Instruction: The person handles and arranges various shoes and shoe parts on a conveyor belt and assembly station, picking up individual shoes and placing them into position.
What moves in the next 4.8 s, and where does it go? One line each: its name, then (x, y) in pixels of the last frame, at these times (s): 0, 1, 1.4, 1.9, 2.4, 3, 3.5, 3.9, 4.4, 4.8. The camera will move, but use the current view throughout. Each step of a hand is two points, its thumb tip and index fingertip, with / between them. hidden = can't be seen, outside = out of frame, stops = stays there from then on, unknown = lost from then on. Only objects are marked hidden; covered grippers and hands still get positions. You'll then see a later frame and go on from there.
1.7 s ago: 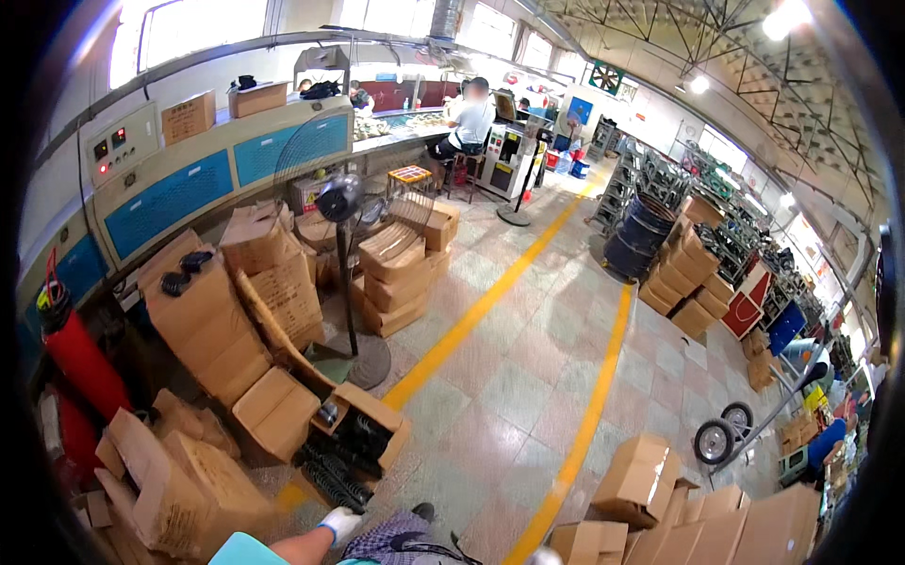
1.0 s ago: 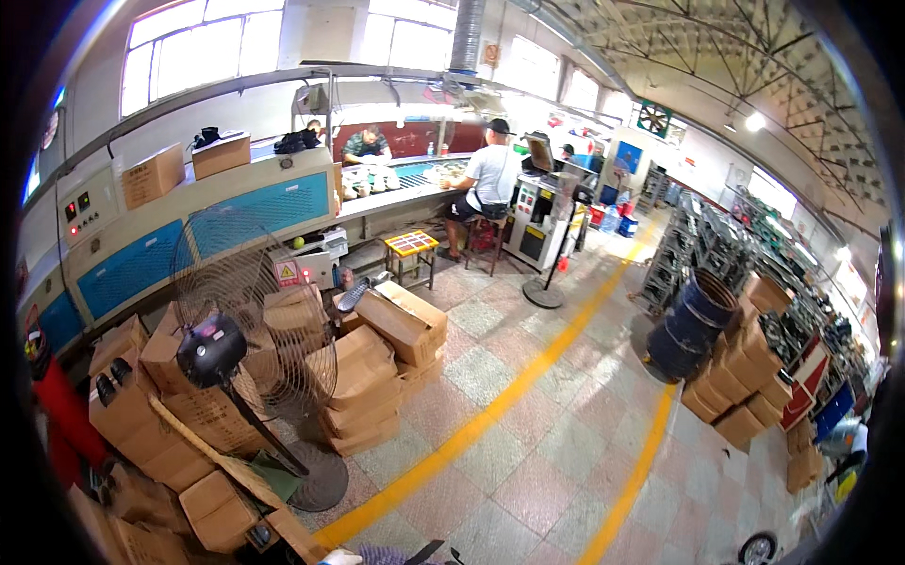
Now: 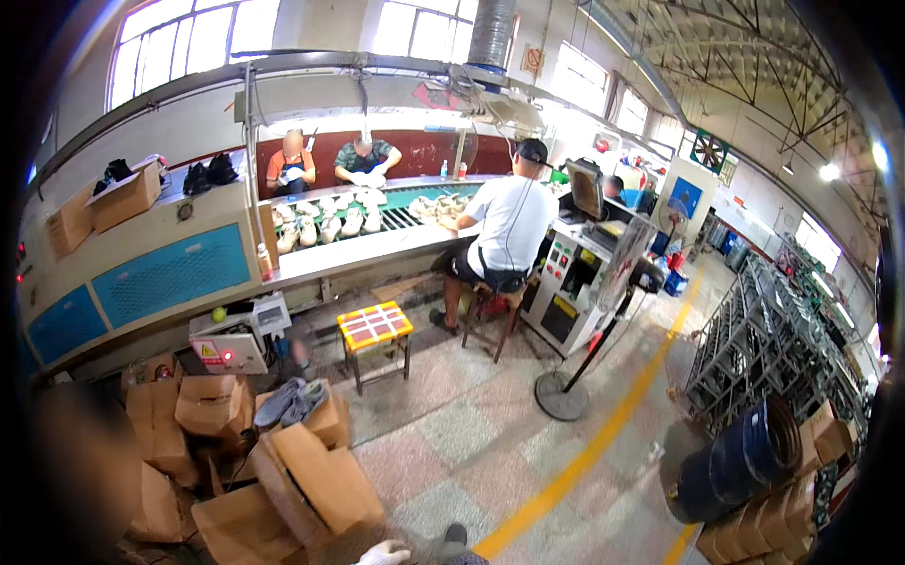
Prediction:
beige shoe sole: hidden (357, 193) (357, 193) (357, 193) (357, 193) (347, 197) (342, 198) (349, 208) (350, 245) (352, 236)
left hand: (407, 554)/(406, 549) (366, 356)/(362, 357) (389, 367)/(389, 374) (384, 309)/(377, 320) (335, 210)/(328, 205) (323, 224)/(317, 216) (320, 221)/(317, 212) (292, 232)/(286, 224) (301, 216)/(296, 208) (309, 243)/(305, 232)
right hand: outside (515, 395)/(511, 404) (488, 331)/(486, 336) (431, 265)/(425, 267) (382, 200)/(383, 196) (348, 214)/(347, 206) (348, 213)/(346, 212) (371, 216)/(365, 215) (368, 256)/(365, 251) (364, 260)/(366, 255)

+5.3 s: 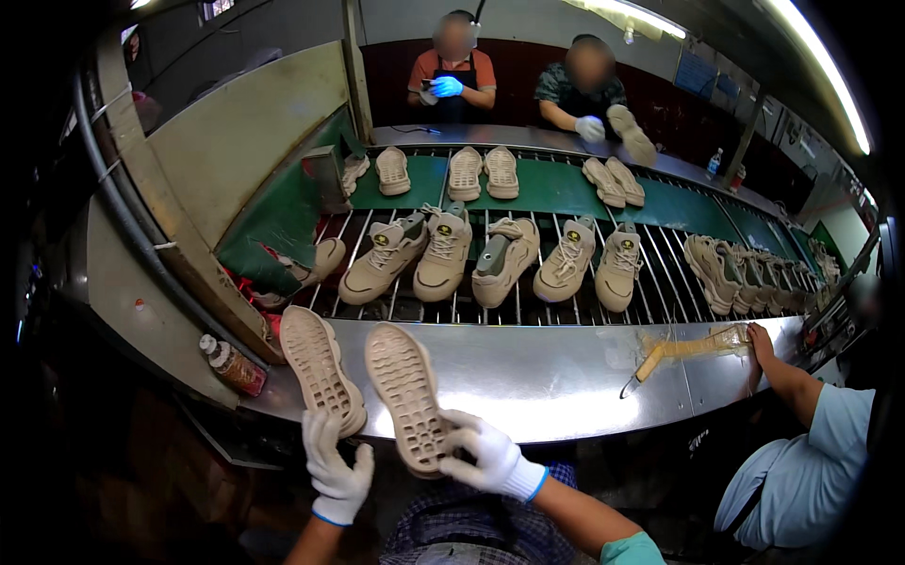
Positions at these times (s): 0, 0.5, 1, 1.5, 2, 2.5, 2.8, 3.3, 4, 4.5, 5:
beige shoe sole: (410, 398) (404, 378) (447, 382) (447, 382) (447, 382) (429, 401) (440, 415) (447, 437) (490, 450) (488, 448) (501, 483)
beige shoe sole: (321, 370) (303, 370) stops
beige laced shoe upper on a green last: (505, 260) (506, 254) (528, 328) (529, 381) (522, 377) (514, 384) (527, 477) (549, 472) (519, 498) (519, 498) (546, 499)
beige laced shoe upper on a green last: (444, 254) (444, 254) (444, 254) (447, 241) (433, 192) (447, 216) stops
left hand: (362, 445)/(338, 419) (438, 433)/(430, 405) (418, 349)/(402, 335) (434, 256)/(427, 260) (429, 168)/(417, 165) (453, 328)/(435, 314) (450, 351)/(460, 343) (459, 370)/(467, 353) (508, 494)/(524, 423) (509, 494)/(524, 427) (545, 478)/(572, 429)
right hand: (446, 458)/(453, 436) (473, 268)/(527, 261) (563, 370)/(571, 331) (545, 445)/(574, 410) (563, 440)/(573, 392) (526, 353)/(514, 367) (584, 476)/(560, 469) (579, 455)/(534, 459) (556, 491)/(515, 485) (553, 489)/(515, 481) (586, 492)/(546, 481)

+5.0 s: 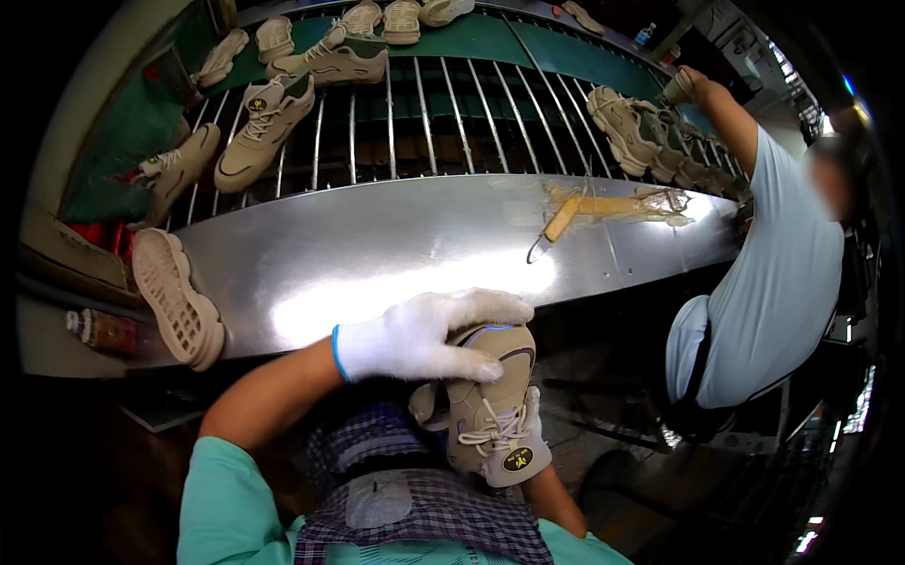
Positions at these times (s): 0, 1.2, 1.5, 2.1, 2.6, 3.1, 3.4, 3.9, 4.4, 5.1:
beige shoe sole: (431, 401) (483, 370) (455, 367) (410, 385) (419, 403) (409, 400) (403, 369) (416, 389) (412, 401) (412, 463)
beige laced shoe upper on a green last: (492, 403) (509, 412) (505, 392) (374, 419) (372, 414) (368, 412) (374, 423) (378, 424) (372, 407) (382, 413)
left hand: (490, 385)/(513, 311) (472, 410)/(486, 342) (456, 408)/(449, 317) (361, 384)/(365, 300) (367, 382)/(368, 312) (359, 363)/(361, 302) (382, 312)/(377, 310) (386, 311)/(374, 312) (331, 288)/(347, 287) (307, 259)/(346, 248)
right hand: (536, 383)/(486, 372) (560, 388)/(516, 366) (544, 377)/(498, 360) (459, 440)/(437, 386) (384, 340)/(365, 301) (412, 379)/(405, 309) (424, 394)/(417, 331) (423, 402)/(405, 341) (418, 379)/(402, 344) (337, 363)/(362, 283)

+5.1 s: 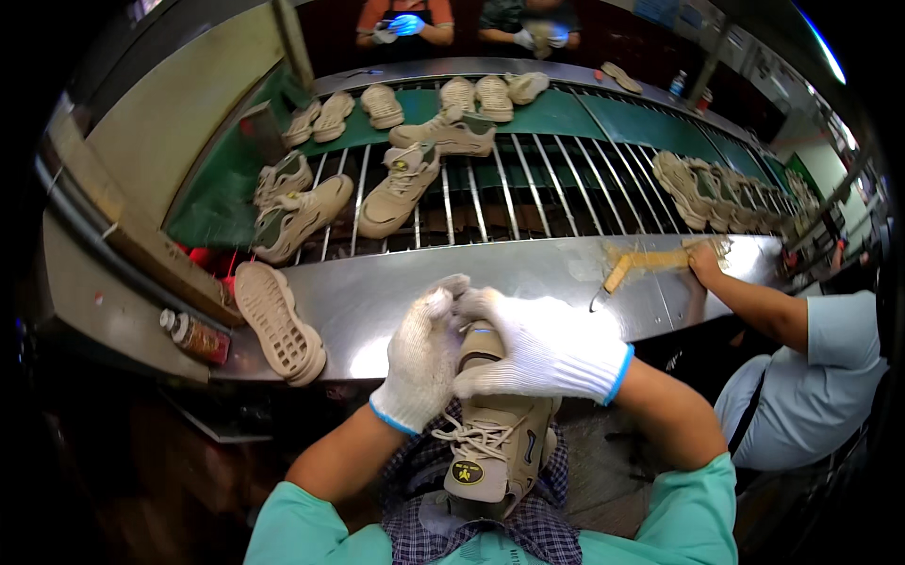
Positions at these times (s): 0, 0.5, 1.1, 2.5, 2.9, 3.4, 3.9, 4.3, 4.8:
beige shoe sole: (549, 424) (560, 375) (509, 447) (516, 473) (518, 447) (541, 426) (457, 234) (457, 228) (486, 169)
beige laced shoe upper on a green last: (492, 424) (539, 434) (496, 408) (499, 406) (500, 401) (507, 391) (420, 253) (418, 246) (455, 210)
left hand: (441, 296)/(471, 291) (427, 403)/(487, 427) (512, 347)/(518, 368) (485, 479)/(472, 440) (495, 470)/(471, 426) (460, 429)/(453, 351) (406, 223)/(366, 194) (409, 234)/(364, 198) (459, 266)/(422, 189)
right hand: (465, 377)/(482, 320) (615, 467)/(669, 348) (538, 454)/(544, 380) (510, 470)/(535, 435) (505, 474)/(535, 414) (540, 381)/(534, 356) (483, 241)/(476, 229) (450, 244)/(463, 219) (517, 179)/(508, 160)

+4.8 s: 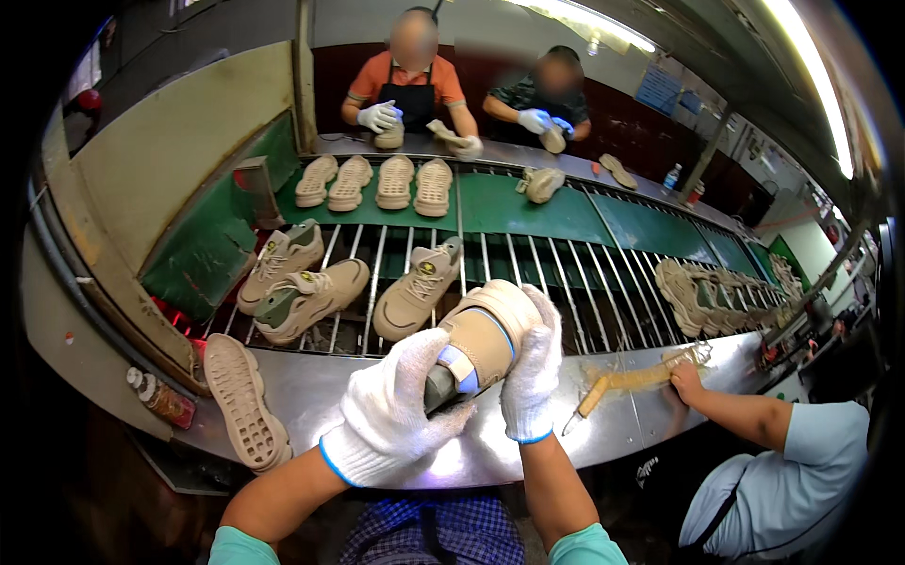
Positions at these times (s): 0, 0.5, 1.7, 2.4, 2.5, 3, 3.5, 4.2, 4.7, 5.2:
beige shoe sole: (509, 308) (494, 375) (453, 422) (500, 460) (503, 455) (438, 445) (432, 461) (418, 445) (540, 317) (526, 298)
beige laced shoe upper on a green last: (470, 350) (474, 412) (424, 440) (435, 452) (439, 450) (409, 464) (403, 466) (388, 452) (518, 316) (506, 297)
beige laced shoe upper on a green last: (417, 290) (417, 290) (417, 290) (417, 290) (417, 290) (417, 290) (417, 290) (417, 290) (417, 290) (344, 313)
left hand: (465, 407)/(440, 331) (506, 461)/(516, 431) (445, 516)/(463, 502) (431, 512)/(434, 463) (429, 508)/(432, 453) (436, 541)/(454, 531) (416, 543)/(429, 539) (388, 531)/(405, 525) (338, 446)/(325, 419) (335, 438)/(327, 428)
right hand: (543, 328)/(529, 290) (549, 388)/(555, 371) (424, 391)/(433, 381) (488, 493)/(493, 404) (486, 492)/(491, 406) (464, 500)/(476, 451) (400, 403)/(395, 397) (423, 490)/(424, 454) (532, 322)/(541, 311) (427, 282)/(440, 268)

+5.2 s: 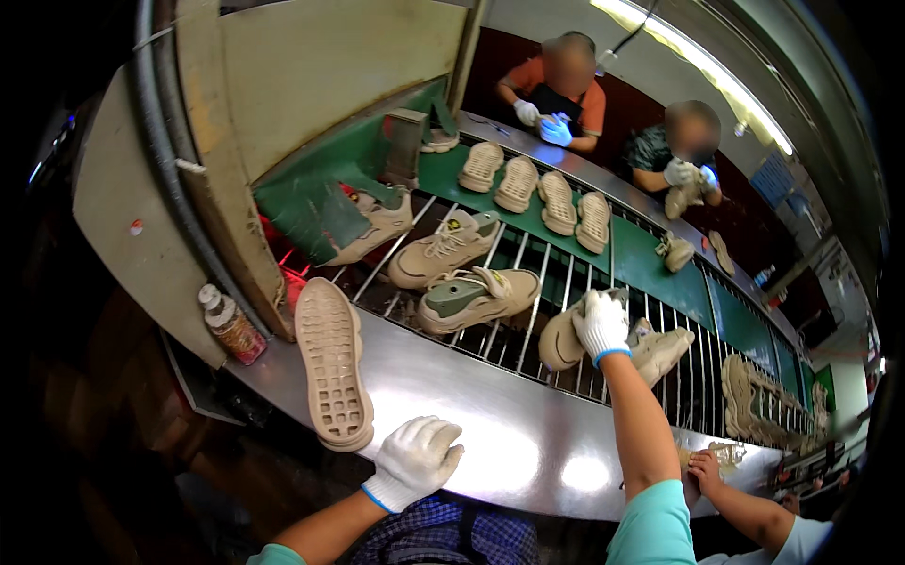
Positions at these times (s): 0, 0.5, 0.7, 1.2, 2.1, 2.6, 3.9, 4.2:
beige shoe sole: (334, 363) (334, 363) (334, 363) (334, 363) (422, 424) (515, 523) (494, 517) (503, 535)
beige laced shoe upper on a green last: (577, 331) (571, 404) (534, 485) (578, 544) (515, 507) (538, 542) (506, 563) (542, 562)
left hand: (456, 447)/(452, 433) (489, 475)/(476, 420) (526, 530)/(499, 444) (595, 564)/(614, 505) (401, 345)/(402, 331) (529, 491)/(553, 462) outside/(548, 507) (530, 552)/(568, 498)
right hand: (578, 312)/(592, 302) (602, 378)/(607, 381) (564, 486)/(571, 477) (566, 516)/(558, 496) (553, 510)/(529, 495) (583, 539)/(558, 524) (539, 553)/(496, 536) unknown

